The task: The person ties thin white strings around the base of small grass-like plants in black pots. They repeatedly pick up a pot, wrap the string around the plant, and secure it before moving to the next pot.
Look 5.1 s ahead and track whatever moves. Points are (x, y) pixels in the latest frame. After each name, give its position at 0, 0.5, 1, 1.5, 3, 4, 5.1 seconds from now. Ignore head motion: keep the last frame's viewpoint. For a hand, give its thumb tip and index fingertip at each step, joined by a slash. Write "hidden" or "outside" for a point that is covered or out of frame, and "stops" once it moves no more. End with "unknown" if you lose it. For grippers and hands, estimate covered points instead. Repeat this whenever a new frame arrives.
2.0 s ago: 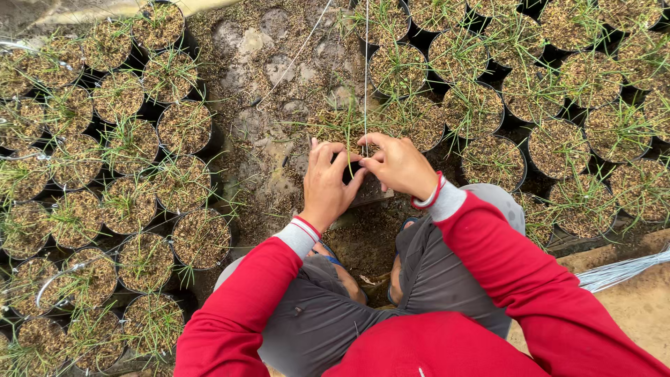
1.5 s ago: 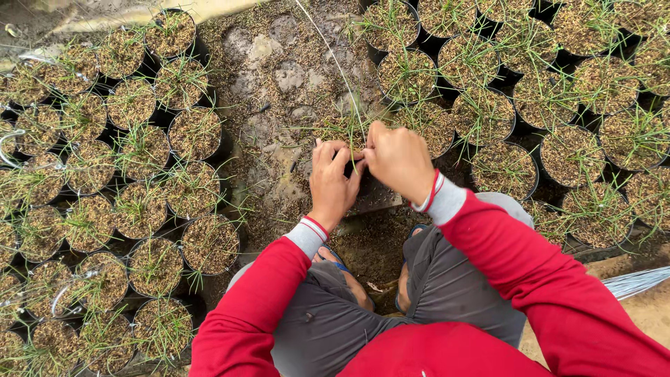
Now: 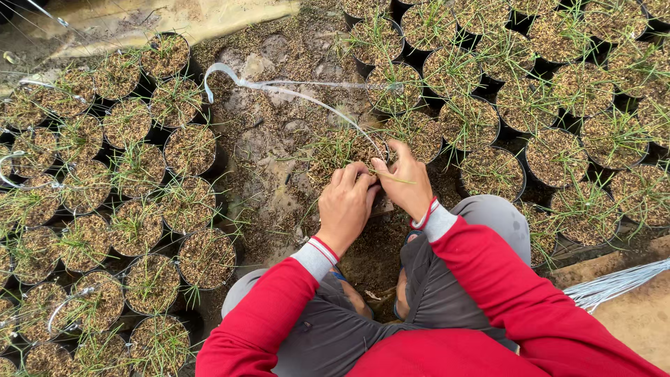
black pot with grass-like plant: (343, 162) (344, 174) (327, 194) (343, 178) (336, 179) (336, 179) (342, 175)
white wire hanger with hook: (274, 88) (322, 49) (197, 124) (367, 123) (359, 123) (330, 103) (316, 98)
left hand: (376, 190)/(371, 182) (287, 139)/(281, 138) (247, 116)/(257, 109) (297, 149)/(276, 109) (276, 141)/(237, 103) (321, 223)/(319, 216) (323, 220)/(332, 207)
right hand: (377, 162)/(391, 150) (387, 166)/(381, 145) (364, 176)/(352, 155) (378, 166)/(375, 151) (380, 248)/(375, 241) (394, 207)/(390, 203) (387, 208)/(387, 203)

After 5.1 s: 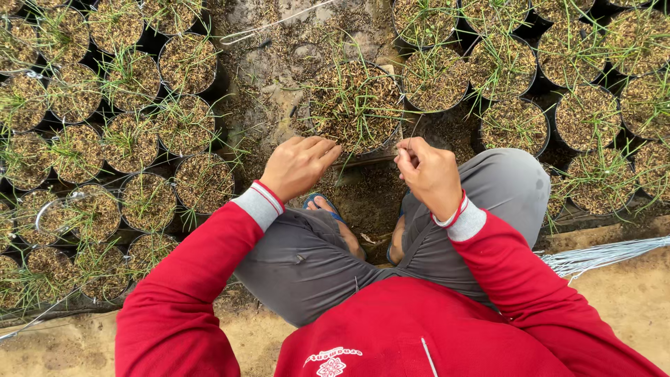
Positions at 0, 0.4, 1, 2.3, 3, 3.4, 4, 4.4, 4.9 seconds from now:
black pot with grass-like plant: (355, 107) (350, 103) (346, 98) (342, 101) (342, 99) (341, 98) (334, 101) (333, 122) (329, 130)
white wire hanger with hook: (330, 4) outside outside outside outside outside outside outside outside
left hand: (327, 159)/(338, 145) (333, 130)/(342, 121) (342, 112)/(349, 99) (358, 119)/(362, 102) (354, 123)/(363, 106) (354, 121)/(362, 106) (372, 134)/(361, 109) (369, 127)/(359, 120) (365, 128)/(359, 121)
right hand: (399, 150)/(399, 145) (398, 133)/(399, 125) (368, 165)/(363, 150) (372, 119)/(375, 100) (372, 122)/(373, 104) (371, 120)/(372, 105) (367, 110)/(365, 98) (375, 111)/(378, 107) (374, 128)/(374, 118)

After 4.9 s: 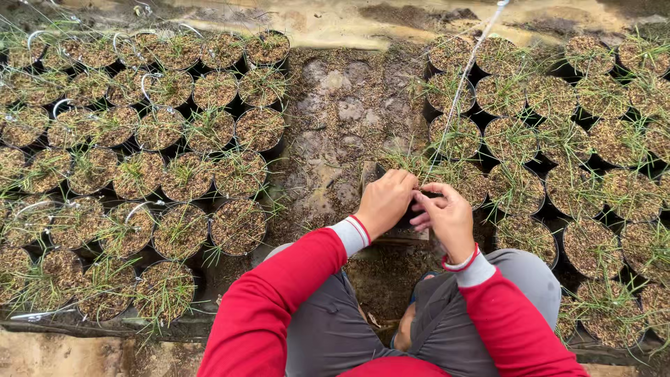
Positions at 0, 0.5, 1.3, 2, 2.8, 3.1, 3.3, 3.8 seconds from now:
black pot with grass-like plant: (406, 182) (406, 186) (412, 189) (401, 196) (419, 180) stops
white wire hanger with hook: (471, 61) (509, 60) (550, 51) (461, 41) (499, 76) (497, 77) (493, 73) (486, 102)
left hand: (414, 194)/(410, 188) (418, 204)/(415, 185) (445, 227)/(451, 211) (393, 113)/(382, 91) (475, 219)/(470, 213) (469, 221)/(467, 213) (413, 168)/(411, 159) (362, 221)/(362, 211)
right hand: (420, 197)/(420, 189) (431, 196)/(428, 193) (454, 205)/(457, 191) (445, 196)/(437, 173) (447, 264)/(441, 244) (434, 260)/(432, 253) (430, 258)/(427, 254) (432, 251)/(428, 249)

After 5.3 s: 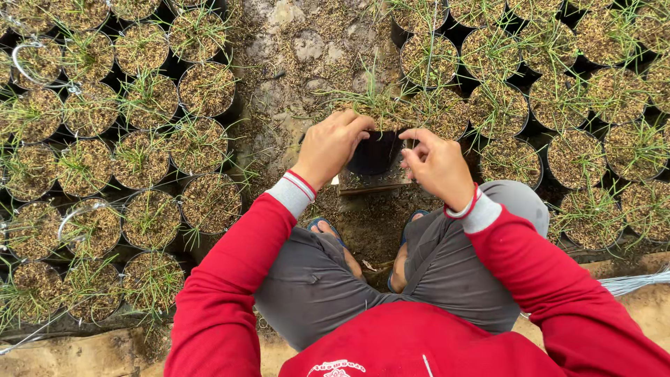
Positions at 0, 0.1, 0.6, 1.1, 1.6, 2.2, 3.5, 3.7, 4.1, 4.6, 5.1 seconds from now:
black pot with grass-like plant: (368, 128) (369, 125) (366, 121) (365, 120) (367, 121) (365, 120) (373, 115) (375, 116) (373, 115) (375, 120) (380, 132)
white wire hanger with hook: (431, 42) (430, 41) (414, 31) (412, 28) (411, 26) (408, 22) (405, 4) (407, 4) (412, 1) outside outside
left hand: (365, 136)/(369, 129) (357, 136)/(370, 126) (352, 142)/(380, 119) (360, 148)/(379, 140) (354, 149)/(382, 126) (354, 142)/(375, 114) (379, 147)/(371, 130) (377, 143)/(369, 135) (373, 137)/(366, 131) (379, 146)/(374, 137) (398, 157)/(405, 135)
right hand: (403, 152)/(401, 137) (401, 151)/(399, 132) (390, 143)/(390, 115) (385, 143)/(379, 118) (388, 140)/(384, 116) (383, 140)/(382, 119) (381, 134)/(376, 122) (386, 132)/(378, 117) (377, 137)/(384, 134) (384, 145)/(385, 135) (414, 132)/(427, 131)

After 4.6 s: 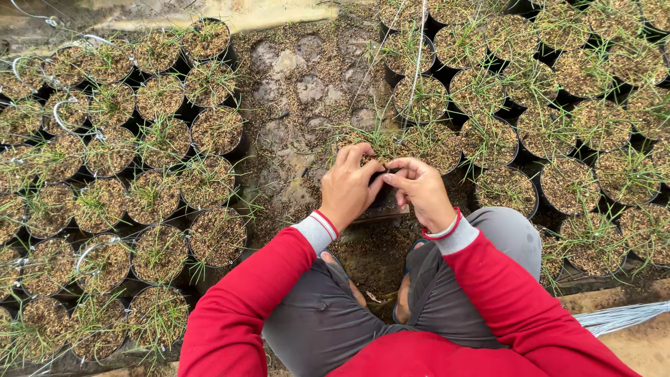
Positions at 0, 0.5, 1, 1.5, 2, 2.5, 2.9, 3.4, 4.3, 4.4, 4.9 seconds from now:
black pot with grass-like plant: (368, 157) (382, 162) (385, 176) (321, 154) (200, 332) outside outside (206, 332) (244, 287) (245, 286) (240, 291)
white wire hanger with hook: (421, 44) (396, 29) (381, 112) (324, 169) (246, 247) (133, 361) outside (73, 371) (116, 361) stops
left hand: (383, 177)/(378, 170) (402, 188)/(407, 167) (440, 229)/(437, 218) unknown
right hand: (388, 176)/(389, 167) (417, 164)/(430, 162) (430, 180)/(423, 187) (366, 149)/(369, 159) (254, 219)/(240, 208) (133, 373)/outside outside outside (287, 208)/(282, 205) (309, 194)/(304, 193) (330, 194)/(323, 193)

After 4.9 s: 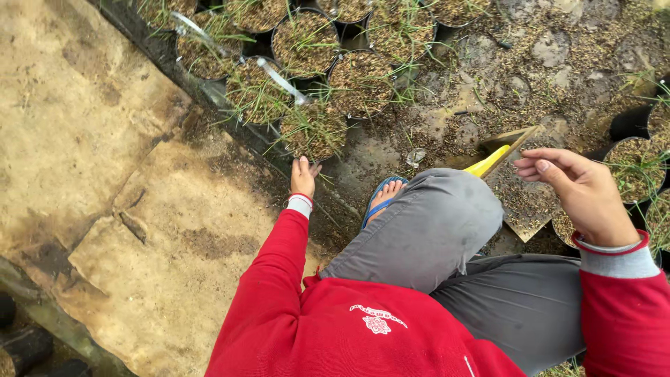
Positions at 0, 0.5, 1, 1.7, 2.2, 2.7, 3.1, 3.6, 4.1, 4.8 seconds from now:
black pot with grass-like plant: (634, 168) (634, 168) (634, 168) outside outside (611, 205) (658, 225) stops
left hand: (300, 148)/(300, 145) (321, 193)/(328, 197) (524, 155)/(535, 135) (556, 183)/(562, 172) outside (589, 142)/(565, 144) (593, 161)/(583, 157) (621, 165)/(620, 156) (632, 164)/(652, 153) (626, 202)/(636, 202)
right hand: (541, 163)/(526, 154) (605, 218)/(595, 208) (543, 250)/(529, 243) (600, 246)/(586, 239) (649, 232)/(632, 238) (629, 222)/(613, 229) outside (627, 217)/(630, 201) (635, 202)/(634, 197) (656, 203)/(657, 195)

